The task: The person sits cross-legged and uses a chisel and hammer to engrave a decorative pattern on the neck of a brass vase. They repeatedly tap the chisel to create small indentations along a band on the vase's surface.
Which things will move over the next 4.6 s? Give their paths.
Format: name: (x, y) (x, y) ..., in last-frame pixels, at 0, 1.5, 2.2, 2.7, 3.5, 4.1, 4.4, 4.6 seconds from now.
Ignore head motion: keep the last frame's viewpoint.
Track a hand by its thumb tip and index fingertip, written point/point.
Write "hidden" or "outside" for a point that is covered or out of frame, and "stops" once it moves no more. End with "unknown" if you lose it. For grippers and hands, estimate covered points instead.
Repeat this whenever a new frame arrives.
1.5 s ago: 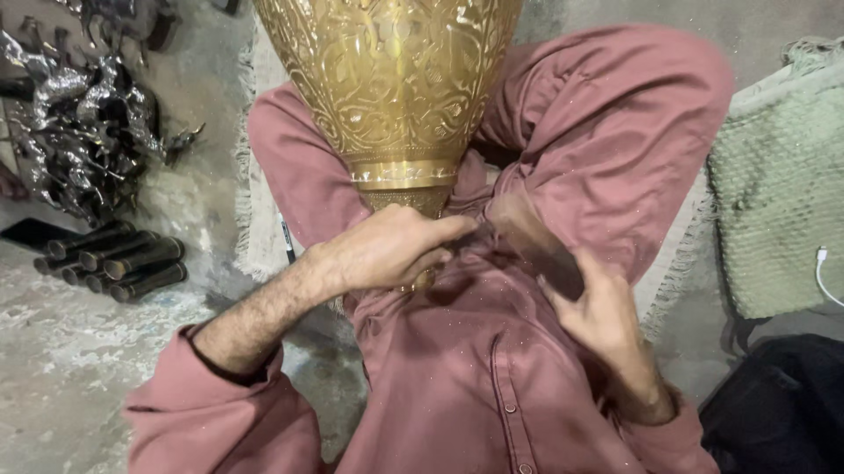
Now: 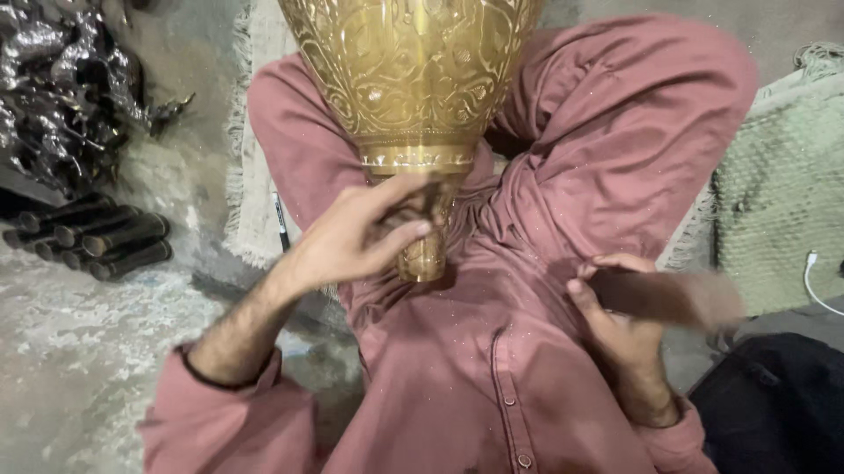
wooden mallet stick: (653, 295) (486, 240) (502, 190) (574, 184) (606, 179) (579, 177) (515, 176) (481, 121)
small metal chisel: (429, 200) hidden hidden (390, 213) (427, 207) (403, 217) (389, 236) (380, 240)
engraved brass vase: (414, 86) (418, 68) (417, 57) (411, 57) (399, 58) (407, 60) stops
left hand: (424, 228)/(443, 178) (393, 317)/(417, 254) (409, 258)/(415, 235) (397, 234)/(398, 206) (422, 238)/(428, 194) (402, 249)/(407, 205) (402, 254)/(393, 223) (398, 257)/(384, 235)
right hand: (577, 282)/(604, 262) (536, 262)/(497, 172) (540, 191)/(524, 148) (543, 230)/(563, 155) (559, 222)/(582, 200) (553, 226)/(567, 183) (557, 207)/(543, 156) (502, 183)/(492, 128)

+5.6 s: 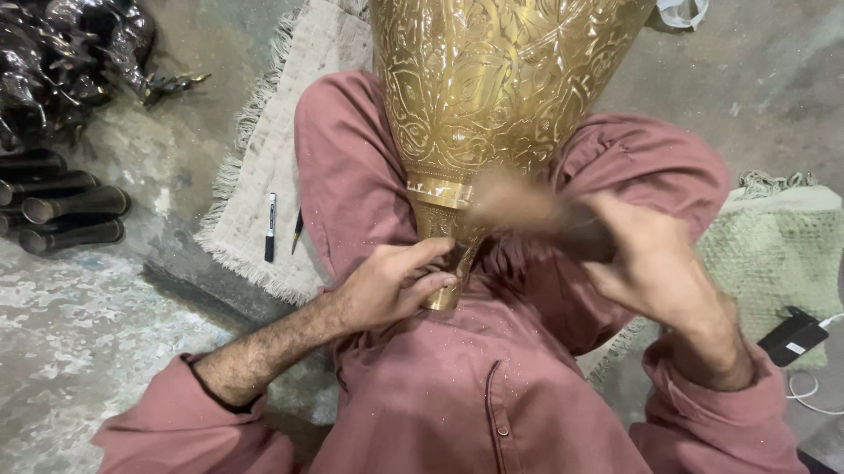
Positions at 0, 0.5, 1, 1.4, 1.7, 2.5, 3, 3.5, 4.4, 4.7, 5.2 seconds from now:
wooden mallet stick: (557, 221) (602, 211) (548, 237) (654, 224) (554, 225) (541, 179) (545, 217) (587, 206) (603, 241) (549, 261) (543, 260)
small metal chisel: (451, 255) (448, 247) (443, 258) (473, 257) (475, 252) (435, 248) (479, 244) (484, 241) (488, 252) (494, 252) (485, 257)
left hand: (445, 281)/(451, 243) (443, 274)/(450, 233) (447, 280)/(451, 249) (462, 282)/(479, 248) (463, 280)/(483, 244) (437, 277)/(439, 237) (460, 271)/(478, 235) (463, 266)/(480, 236) (470, 270)/(495, 241) (475, 274)/(501, 245) (465, 276)/(488, 248)
right hand: (589, 258)/(583, 206) (605, 259)/(608, 217) (596, 263)/(584, 219) (598, 276)/(591, 228) (585, 260)/(590, 229) (575, 214)/(568, 182) (539, 271)/(555, 234) (565, 246)/(593, 218) (554, 271)/(572, 252) (556, 296)/(568, 254) (571, 292)/(573, 263)

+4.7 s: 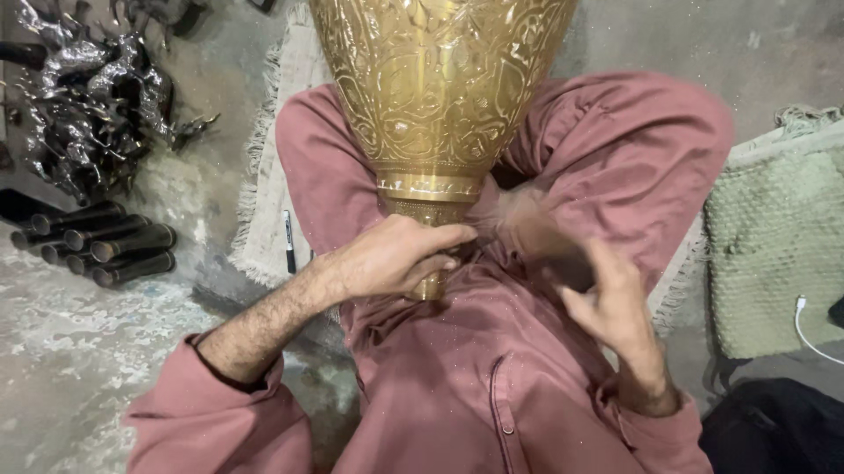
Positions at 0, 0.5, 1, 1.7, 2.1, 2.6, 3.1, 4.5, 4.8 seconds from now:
wooden mallet stick: (546, 245) (542, 245) (522, 219) (508, 244) (537, 202) (532, 225) (517, 218) (551, 241) (584, 258)
small metal chisel: (467, 242) (460, 249) hidden hidden (420, 246) hidden hidden (467, 243) (481, 248)
left hand: (450, 266)/(474, 235) (442, 270)/(463, 239) (426, 271)/(426, 238) (406, 285)/(427, 268) (425, 271)/(429, 230) (438, 265)/(443, 243) (433, 269)/(428, 243) (448, 267)/(463, 234) (456, 270)/(480, 237)
right hand: (558, 281)/(564, 236) (577, 276)/(573, 245) (572, 230)/(556, 200) (556, 248)/(528, 212) (585, 228)/(573, 192) (599, 234)/(565, 201) (568, 222)/(547, 191) (560, 275)/(567, 223) (556, 293)/(583, 268)

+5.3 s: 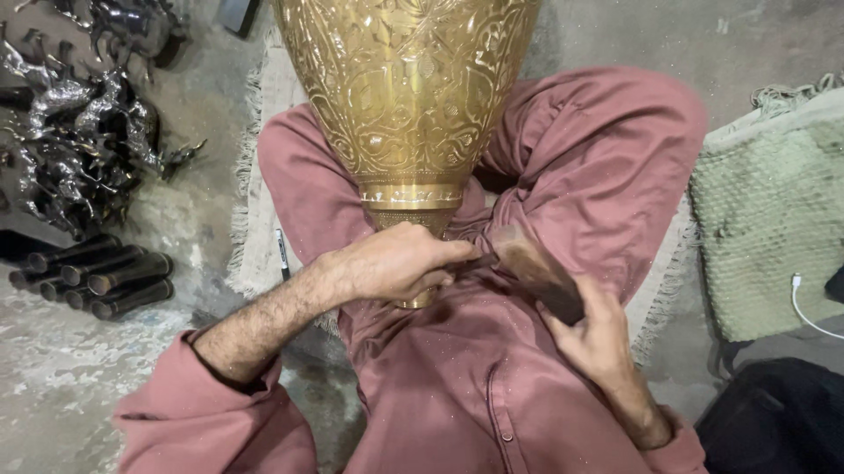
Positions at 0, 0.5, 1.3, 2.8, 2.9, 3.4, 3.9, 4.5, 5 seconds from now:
wooden mallet stick: (543, 276) (574, 262) (544, 278) (544, 206) (513, 232) (589, 225) (618, 188) (539, 189) (542, 196)
small metal chisel: (472, 261) (452, 241) (480, 258) (441, 257) (445, 254) (421, 245) (397, 237) (392, 245) (419, 245)
engraved brass vase: (409, 103) (410, 108) (408, 122) (413, 110) (412, 106) (413, 96) (411, 94) (405, 100) (401, 104)
left hand: (449, 280)/(474, 256) (439, 266)/(456, 229) (450, 276)/(480, 251) (436, 281)/(438, 248) (437, 279)/(445, 247) (432, 244)/(451, 205) (404, 262)/(398, 224) (407, 264)/(395, 229) (424, 266)/(418, 230)
right hand: (541, 306)/(558, 285) (561, 290)/(586, 270) (549, 318)/(573, 279) (537, 259)/(540, 205) (554, 265)/(543, 223) (559, 266)/(581, 229) (574, 235)/(592, 210) (536, 235)/(566, 200) (575, 228)/(581, 191)

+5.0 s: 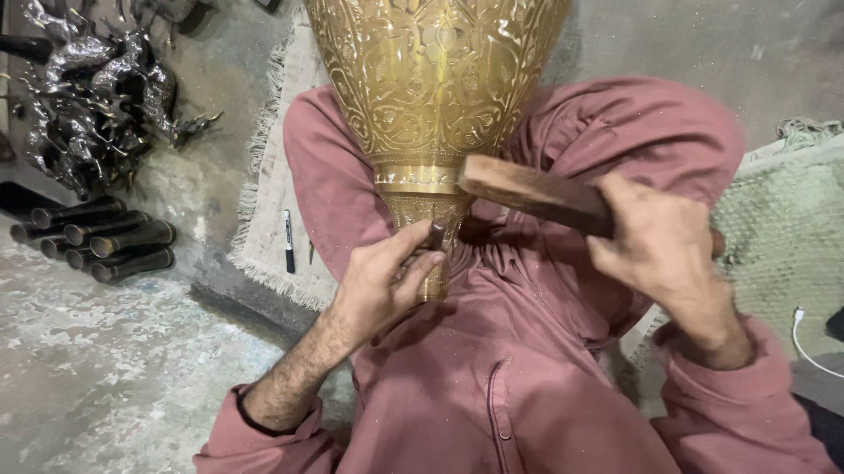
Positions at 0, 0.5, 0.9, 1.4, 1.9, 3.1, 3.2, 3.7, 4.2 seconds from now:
wooden mallet stick: (561, 200) (566, 204) (566, 204) (554, 186) (579, 120) (678, 179) (661, 157) (586, 168) (543, 143)
small metal chisel: (434, 237) (430, 241) (433, 241) (423, 227) (429, 228) (386, 212) (387, 216) (405, 239) (419, 230)
engraved brass vase: (431, 92) (432, 93) (433, 89) (434, 89) (432, 88) (435, 76) (434, 78) (430, 86) (428, 95)
left hand: (437, 259)/(434, 222) (434, 259)/(431, 223) (437, 260)/(436, 223) (423, 253)/(422, 216) (430, 252)/(430, 213) (400, 235)/(398, 207) (402, 241)/(400, 210) (424, 257)/(410, 225) (435, 251)/(410, 212)
right hand: (591, 235)/(601, 198) (602, 215)/(590, 187) (613, 214)/(590, 182) (595, 214)/(598, 180) (562, 191)/(560, 144) (606, 223)/(620, 196) (607, 222)/(623, 199) (587, 236)/(603, 186) (616, 167)/(605, 113)

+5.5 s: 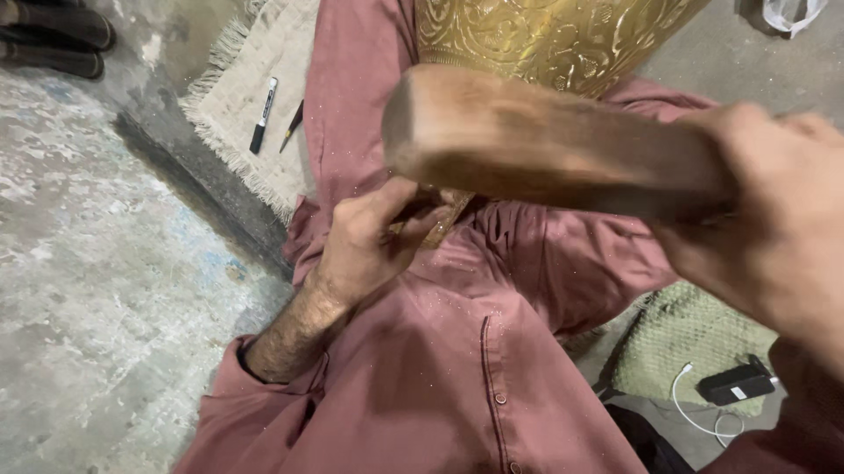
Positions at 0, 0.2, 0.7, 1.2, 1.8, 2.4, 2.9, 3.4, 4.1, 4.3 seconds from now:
wooden mallet stick: (593, 155) (592, 155) (585, 154) (612, 121) (581, 174) (634, 104) (592, 164) (576, 195) (574, 187) (569, 191)
small metal chisel: (425, 198) (427, 194) (433, 189) (438, 183) (439, 186) (440, 188) (435, 192) hidden hidden hidden
engraved brass vase: (527, 46) (526, 48) (526, 45) (528, 1) (536, 23) (514, 3) (537, 24) (532, 26) (534, 18) (533, 14)
left hand: (436, 215)/(426, 193) (432, 214)/(437, 185) (444, 213)/(437, 189) (440, 211)/(442, 169) (447, 218)/(447, 190) (443, 213)/(438, 174) (432, 216)/(435, 173) (432, 227)/(436, 202) (430, 223)/(441, 189) (417, 229)/(441, 207)
right hand: (659, 194)/(679, 130) (641, 190)/(666, 121) (639, 183)/(656, 130) (648, 192)/(673, 115) (667, 173)/(663, 137) (653, 171)/(689, 123) (661, 202)/(672, 130) (663, 174)/(662, 151) (676, 171)/(677, 162) (637, 185)/(648, 162)

